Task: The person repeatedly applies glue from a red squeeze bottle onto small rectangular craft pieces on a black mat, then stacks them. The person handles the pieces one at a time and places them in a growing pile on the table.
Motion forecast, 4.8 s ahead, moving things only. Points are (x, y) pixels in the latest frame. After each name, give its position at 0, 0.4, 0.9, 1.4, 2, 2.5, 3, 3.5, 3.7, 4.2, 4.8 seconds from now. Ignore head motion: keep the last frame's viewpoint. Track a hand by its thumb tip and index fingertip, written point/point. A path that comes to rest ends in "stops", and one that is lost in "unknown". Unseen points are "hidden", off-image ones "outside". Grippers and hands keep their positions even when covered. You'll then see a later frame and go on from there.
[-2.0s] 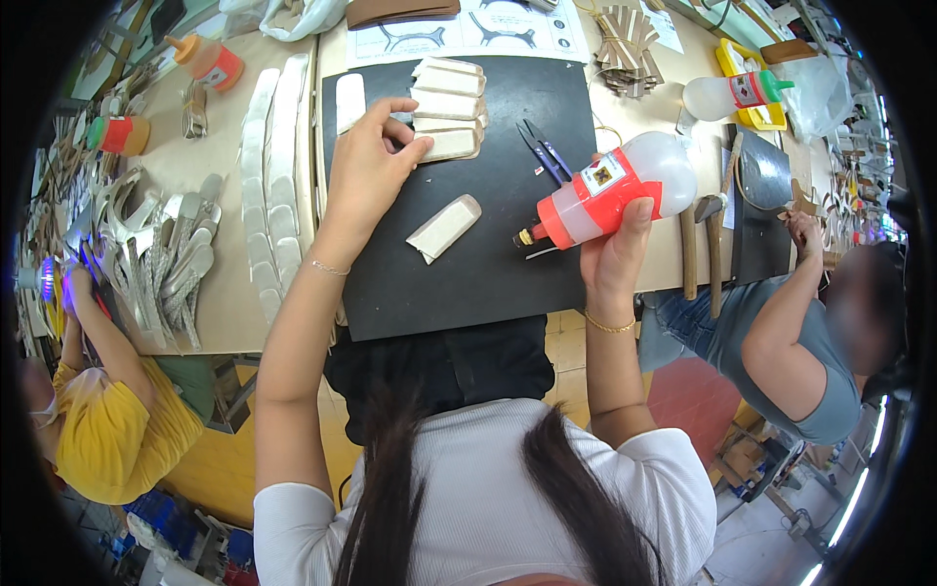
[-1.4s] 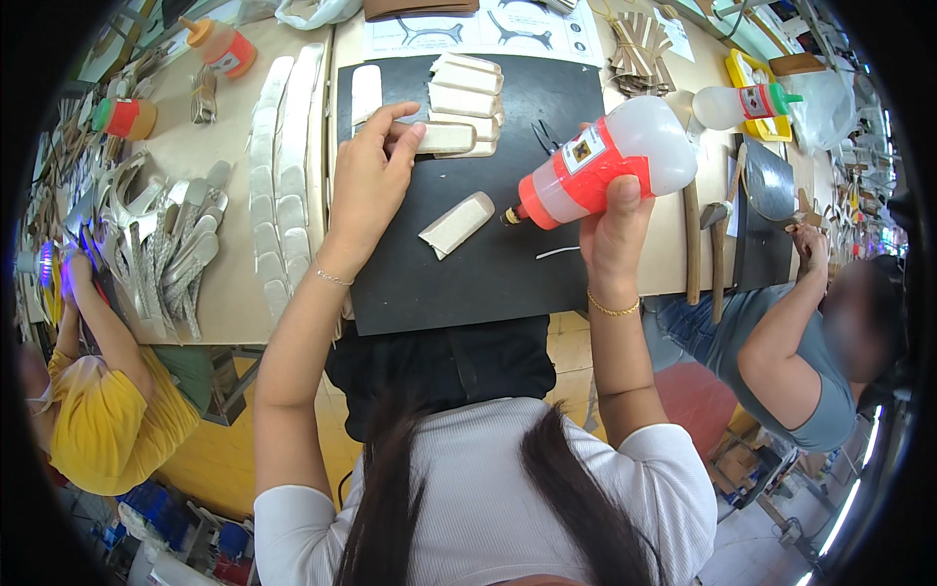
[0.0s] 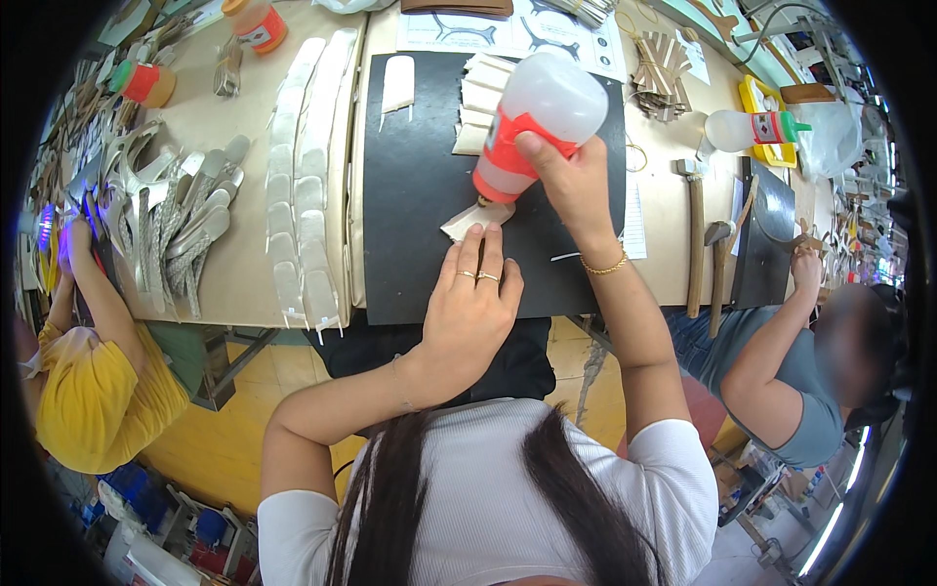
red-labelled glue squeeze bottle: (533, 129) (518, 131) (570, 155) (597, 203) (598, 223) (622, 218) (567, 231) (650, 217) (650, 216) (619, 176) (530, 133)
cream rectangular craft piece: (477, 220) (477, 220) (477, 220) (481, 219) (481, 219) (478, 217) (477, 217) (480, 180) (480, 125) stops
left hand: (503, 299)/(505, 263) (506, 297)/(508, 260) (507, 288)/(510, 252) (459, 222)/(459, 191) (460, 228)/(460, 208) (459, 225)/(459, 210) (461, 226)/(460, 209) (466, 185)/(466, 165) (472, 120)/(478, 105) (480, 213)/(479, 187) (486, 301)/(493, 267)
right hand: (512, 135)/(514, 113) (489, 141)/(496, 112) (538, 172)/(557, 139) (586, 225)/(613, 173) (626, 256)/(609, 180) (630, 246)/(648, 183) (566, 265)/(585, 186) (685, 247)/(664, 183) (685, 247)/(663, 185) (630, 191)/(625, 144) (502, 144)/(509, 119)

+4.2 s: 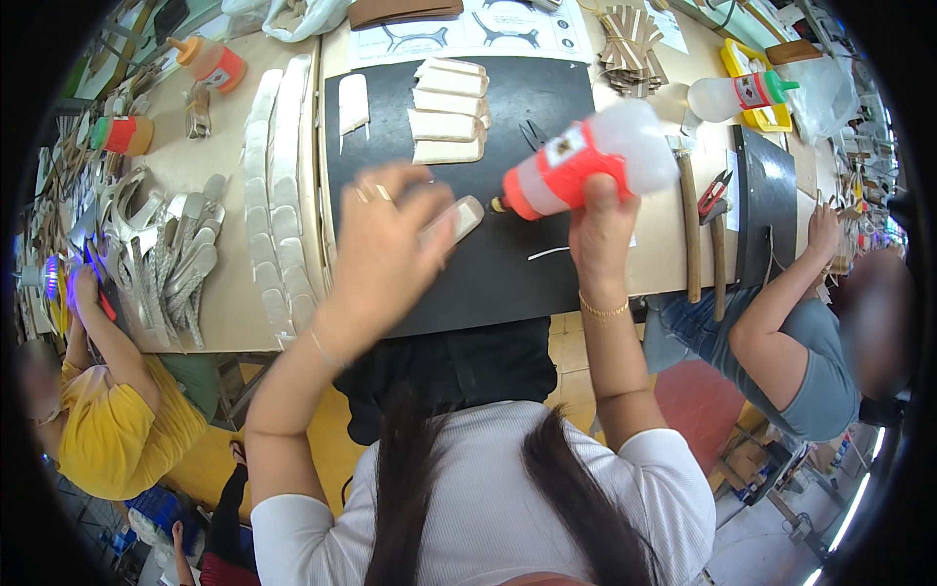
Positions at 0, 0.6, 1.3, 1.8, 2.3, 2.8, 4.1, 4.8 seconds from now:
red-labelled glue squeeze bottle: (586, 164) (482, 134) (516, 129) (569, 188) (512, 246) (614, 208) (630, 196) (543, 140)
cream rectangular craft piece: (457, 221) (457, 221) (457, 221) (452, 228) (454, 222) (451, 226) (441, 140) hidden
left hand: (447, 222)/(441, 196) (471, 307)/(472, 273) (471, 300)/(470, 264) (432, 229)/(434, 200) (430, 232)/(430, 206) (433, 236)/(430, 220) (421, 145)/(424, 128) (473, 304)/(476, 264)
right hand: (595, 180)/(593, 128) (451, 150)/(463, 121) (485, 145)/(503, 116) (562, 206)/(587, 156) (489, 282)/(533, 192) (634, 240)/(636, 168) (675, 221)/(648, 162) (535, 151)/(533, 120)

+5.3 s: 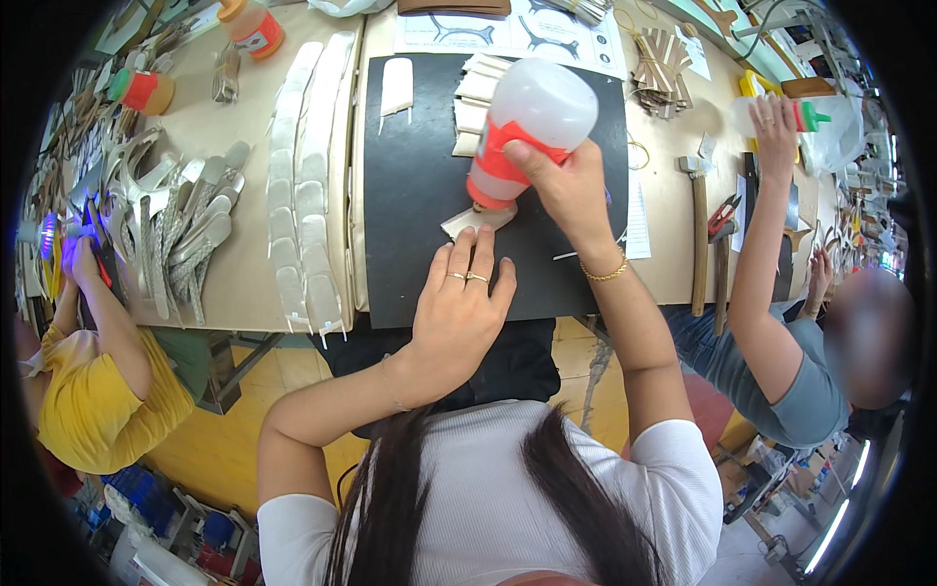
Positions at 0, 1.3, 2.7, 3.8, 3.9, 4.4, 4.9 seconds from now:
red-labelled glue squeeze bottle: (527, 135) (465, 148) (566, 233) (641, 210) (638, 207) (609, 163) (561, 139)
cream rectangular craft piece: (479, 220) hidden (479, 219) (497, 78) (496, 68) stops
left hand: (495, 296)/(503, 261) (496, 294)/(497, 258) (460, 224)/(460, 202) (486, 67)/(490, 60) (489, 56)/(490, 52) (466, 123)/(468, 90) (486, 289)/(483, 235)
right hand: (498, 147)/(506, 121) (431, 179)/(448, 134) (541, 260)/(581, 189) (678, 237)/(654, 181) (676, 236)/(652, 178) (623, 177)/(615, 133) (533, 150)/(546, 129)

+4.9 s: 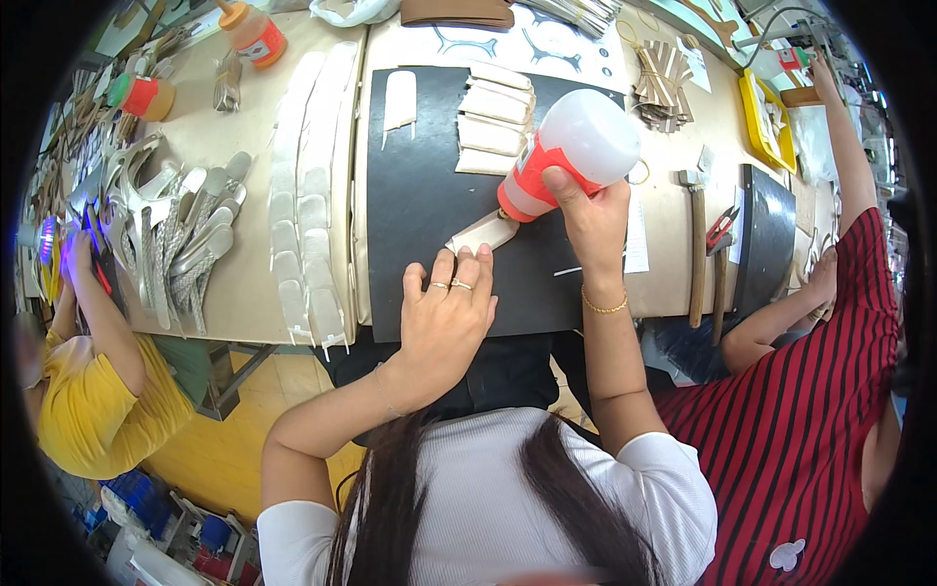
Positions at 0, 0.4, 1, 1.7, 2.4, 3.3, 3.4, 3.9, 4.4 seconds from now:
red-labelled glue squeeze bottle: (564, 157) (488, 176) (581, 180) (603, 236) (584, 183) (633, 224) (629, 223) (637, 222) (613, 187)
cream rectangular craft piece: (483, 234) (483, 234) (483, 234) (483, 227) (483, 231) (481, 229) (480, 216) (493, 90) (494, 88)
left hand: (487, 302)/(485, 250) (488, 303)/(486, 250) (488, 289)/(492, 243) (460, 234)/(454, 214) (467, 240)/(456, 217) (468, 237)/(461, 224) (467, 221)/(463, 213) (490, 79)/(490, 72) (486, 255)/(491, 228)
right hand: (536, 168)/(549, 146) (455, 203)/(473, 169) (550, 197)/(573, 167) (599, 264)/(632, 199) (573, 197)/(583, 160) (669, 249)/(648, 189) (664, 247)/(644, 187) (671, 241)/(650, 189) (622, 202)/(612, 162)

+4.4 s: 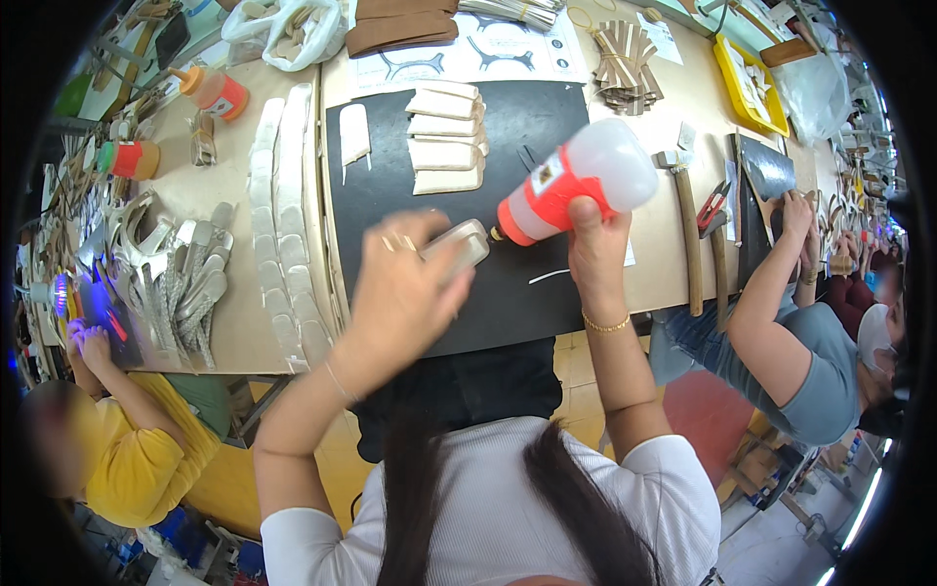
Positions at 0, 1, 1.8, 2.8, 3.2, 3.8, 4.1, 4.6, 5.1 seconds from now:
red-labelled glue squeeze bottle: (572, 185) (532, 162) (532, 160) (565, 240) (514, 267) (613, 232) (562, 241) (679, 214) (670, 167)
left hand: (456, 272)/(456, 244) (492, 322)/(487, 283) (497, 322)/(489, 280) (438, 251)/(435, 221) (438, 249)/(436, 224) (449, 262)/(447, 238) (445, 260)/(443, 239) stops
right hand: (578, 200)/(573, 157) (512, 175)/(518, 150) (510, 169)/(520, 141) (547, 271)/(587, 196) (505, 305)/(538, 215) (638, 258)/(639, 191) (544, 272)/(584, 194) (703, 243)/(678, 180) (667, 166)/(663, 148)

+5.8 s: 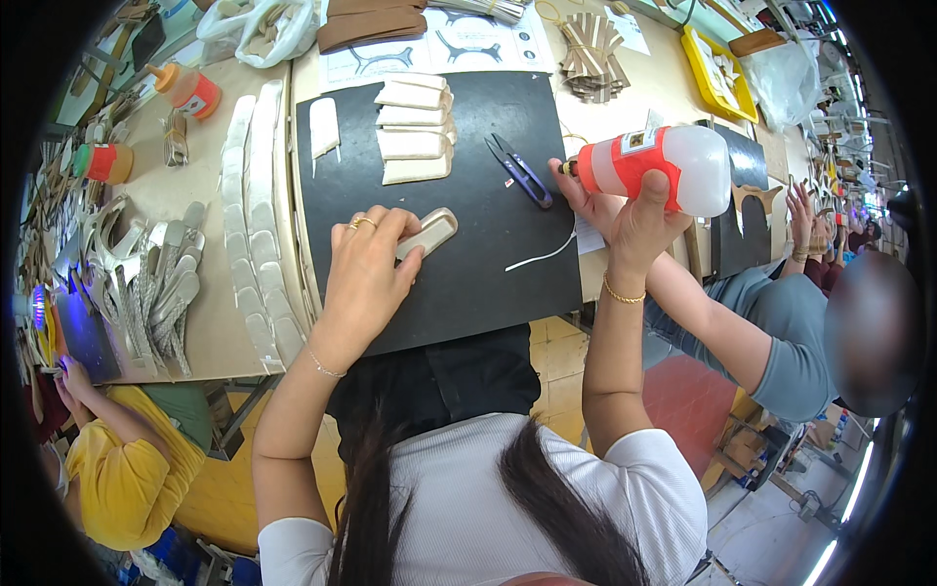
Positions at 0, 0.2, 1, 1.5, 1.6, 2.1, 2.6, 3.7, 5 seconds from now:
red-labelled glue squeeze bottle: (647, 168) (645, 171) (664, 206) (552, 157) (527, 148) (496, 151) (440, 157) (541, 200) (588, 207)
cream rectangular craft piece: (426, 234) (423, 214) (410, 130) stops
right hand: (650, 167)/(658, 147) (656, 174)/(648, 150) (722, 218)/(650, 155) (563, 170)/(556, 122) (521, 160)/(518, 130) (476, 164)/(486, 141) (411, 183)/(422, 151) (523, 219)/(555, 168) (626, 228)/(601, 174)

